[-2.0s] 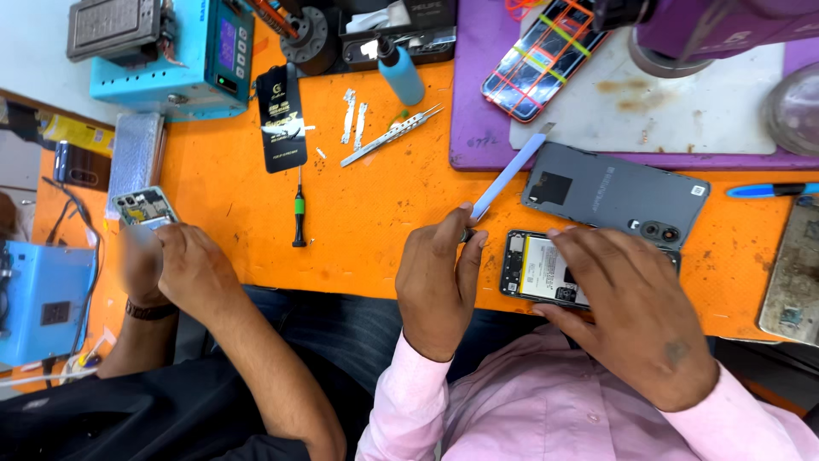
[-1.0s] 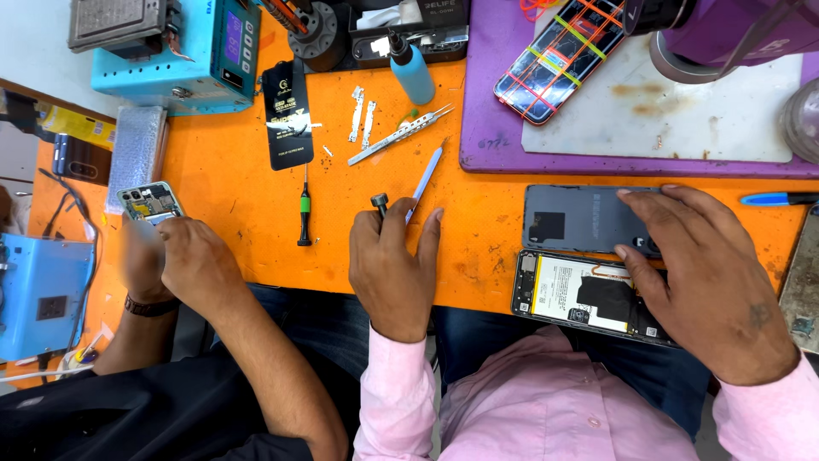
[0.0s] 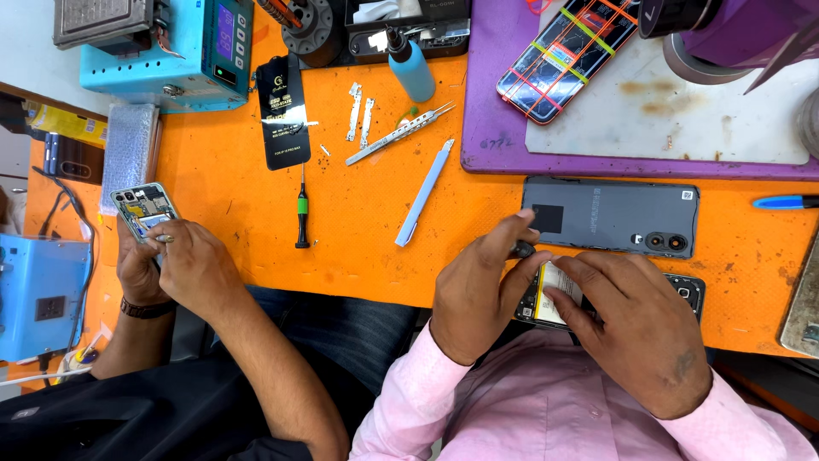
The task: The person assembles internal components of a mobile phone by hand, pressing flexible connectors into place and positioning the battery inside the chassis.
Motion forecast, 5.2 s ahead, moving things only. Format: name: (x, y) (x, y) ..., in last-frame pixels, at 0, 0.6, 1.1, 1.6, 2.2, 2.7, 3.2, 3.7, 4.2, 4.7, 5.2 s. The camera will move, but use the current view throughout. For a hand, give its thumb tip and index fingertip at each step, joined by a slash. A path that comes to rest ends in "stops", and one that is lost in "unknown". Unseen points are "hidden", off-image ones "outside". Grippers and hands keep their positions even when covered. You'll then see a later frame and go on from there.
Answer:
black precision screwdriver: (522, 250) (536, 246) hidden hidden hidden hidden (535, 245) (527, 240) (505, 244) (524, 254) hidden
left hand: (545, 256)/(520, 211) (546, 264)/(542, 214) (572, 260)/(577, 219) (564, 264)/(569, 227) (557, 259)/(569, 219) (555, 255)/(561, 213) (555, 247)/(547, 201) (544, 252)/(528, 203) (526, 255)/(496, 207) (533, 262)/(530, 221) (549, 247)/(539, 206)
right hand: (553, 296)/(564, 264) (554, 293)/(576, 262) (558, 288)/(576, 252) (561, 285)/(575, 252) (560, 280)/(576, 246) (558, 276)/(572, 243) (555, 276)/(565, 250) (550, 273)/(557, 255) (586, 251)/(579, 236) (597, 238)/(595, 222) (600, 245)/(599, 224)

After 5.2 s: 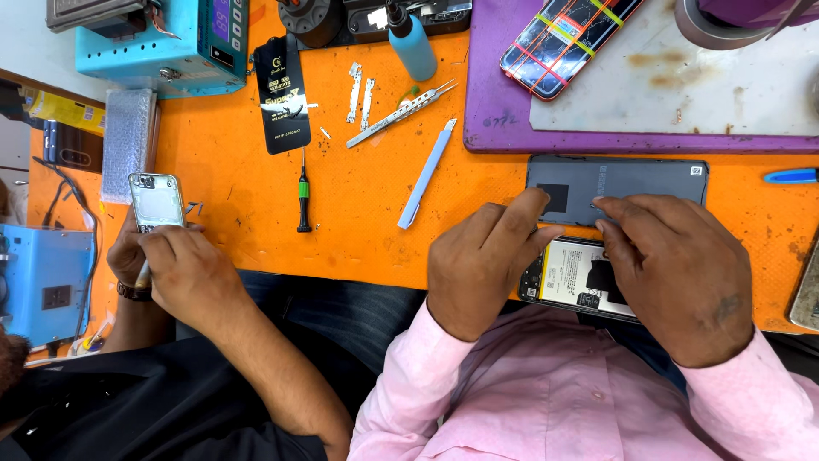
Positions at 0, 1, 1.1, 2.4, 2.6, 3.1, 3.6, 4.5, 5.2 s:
black precision screwdriver: hidden hidden hidden hidden hidden (537, 233) (519, 238) (515, 254) (528, 252)
left hand: (552, 228)/(541, 186) (549, 242)/(555, 199) (557, 245)/(562, 199) (540, 250)/(567, 212) (544, 248)/(564, 211) (536, 243)/(547, 203) (543, 247)/(512, 200) (536, 263)/(514, 209) (544, 253)/(530, 215)
right hand: (605, 226)/(603, 205) (561, 266)/(571, 230) (558, 263)/(568, 229) (554, 263)/(566, 230) (557, 263)/(568, 233) (555, 265)/(561, 228) (571, 249)/(575, 242) (625, 221)/(625, 202) (618, 253)/(625, 231)

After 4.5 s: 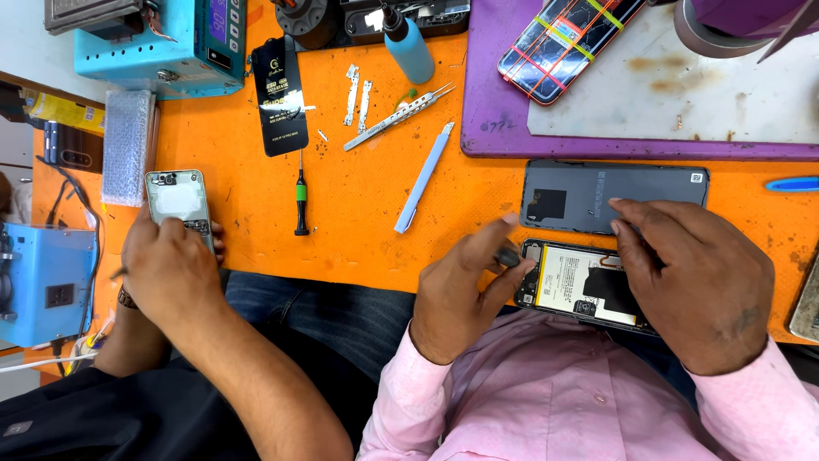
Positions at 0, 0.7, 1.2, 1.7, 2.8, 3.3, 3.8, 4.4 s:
black precision screwdriver: (508, 257) (522, 256) (516, 258) (515, 255) (538, 265) (511, 252) (499, 264) hidden
left hand: (530, 266)/(507, 213) (538, 256)/(524, 218) (529, 272)/(521, 232) (528, 268)/(520, 227) (536, 282)/(545, 244) (534, 261)/(512, 220) (525, 274)/(490, 229) (532, 306)/(551, 287)
right hand: (620, 224)/(619, 205) (613, 256)/(620, 234) (546, 286)/(548, 253) (552, 294)/(556, 259) (556, 295)/(553, 251) (554, 288)/(558, 253) (610, 235)/(611, 219) (622, 236)/(621, 218)

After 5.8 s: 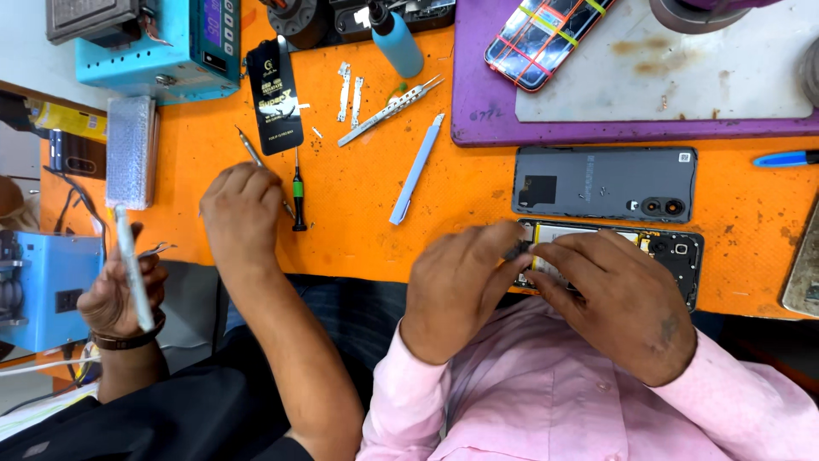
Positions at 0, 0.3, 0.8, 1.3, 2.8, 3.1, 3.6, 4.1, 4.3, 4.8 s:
left hand: (526, 257)/(518, 222) (528, 261)/(520, 224) (526, 275)/(529, 236) (522, 259)/(499, 212) (516, 271)/(503, 231) (524, 265)/(510, 222) (526, 265)/(522, 224) (517, 270)/(515, 227) (523, 270)/(524, 227) (518, 268)/(511, 224)
right hand: (535, 283)/(539, 251) (535, 280)/(541, 248) (533, 280)/(543, 244) (531, 280)/(538, 245) (550, 283)/(552, 263) stops

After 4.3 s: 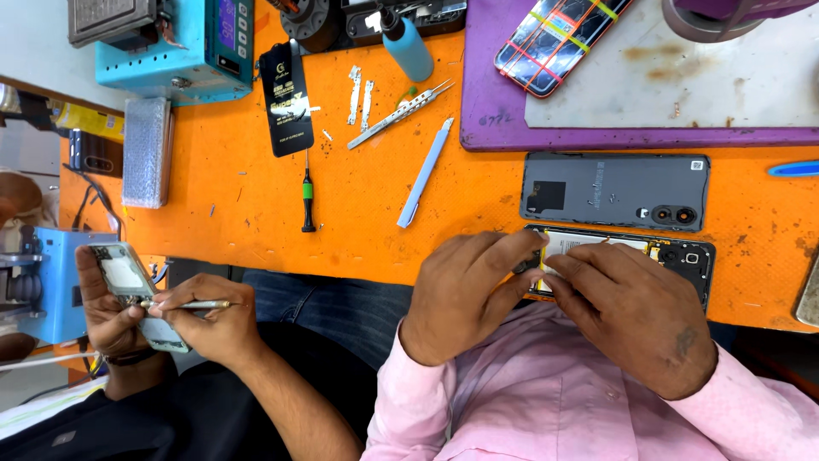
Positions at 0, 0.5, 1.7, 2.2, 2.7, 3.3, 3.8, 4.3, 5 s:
left hand: (532, 278)/(533, 236) (527, 276)/(520, 232) (543, 280)/(513, 226) (546, 302)/(561, 272) (539, 309)/(550, 280) (542, 285)/(533, 251) (544, 285)/(539, 246) (544, 295)/(553, 253) (548, 277)/(529, 229)
right hand: (555, 292)/(556, 264) (555, 295)/(557, 267) (619, 220)/(618, 209) (633, 218)/(635, 203) (572, 304)/(578, 277) (567, 302)/(571, 272) (564, 302)/(569, 269) (564, 303)/(566, 263) (559, 300)/(566, 271)

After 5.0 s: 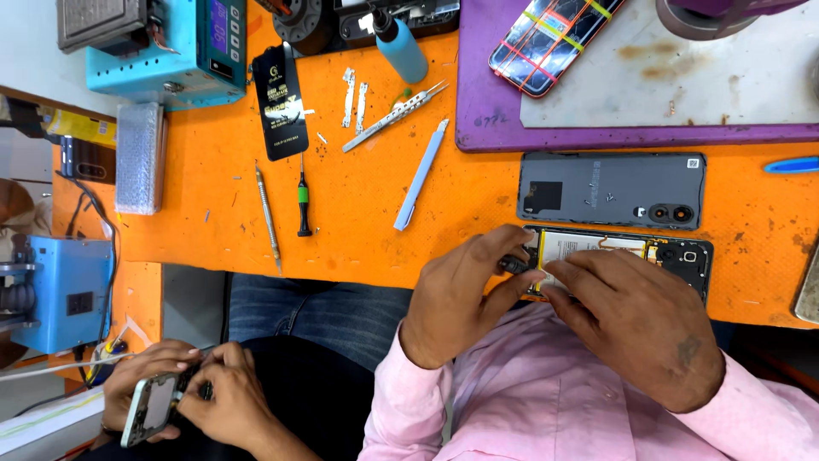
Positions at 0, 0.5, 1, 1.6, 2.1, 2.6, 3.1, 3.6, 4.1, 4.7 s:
black precision screwdriver: (514, 264) (503, 268) (496, 277) hidden hidden (504, 283) (502, 282) (505, 296) (485, 281) (496, 284)
left hand: (539, 277)/(518, 229) (533, 281)/(505, 234) (524, 292)/(500, 247) (508, 336)/(538, 311) (521, 314)/(522, 279) (516, 297)/(509, 265) (514, 297)/(509, 262) (521, 311)/(518, 274) (517, 295)/(487, 261) (527, 295)/(495, 259)
right hand: (551, 299)/(557, 270) (537, 299)/(541, 271) (597, 256)/(586, 238) (567, 279)/(563, 260) (530, 315)/(530, 283) (525, 306)/(525, 274) (523, 307)/(524, 274) (530, 313)/(526, 278) (522, 315)/(526, 283) (598, 238)/(595, 224)

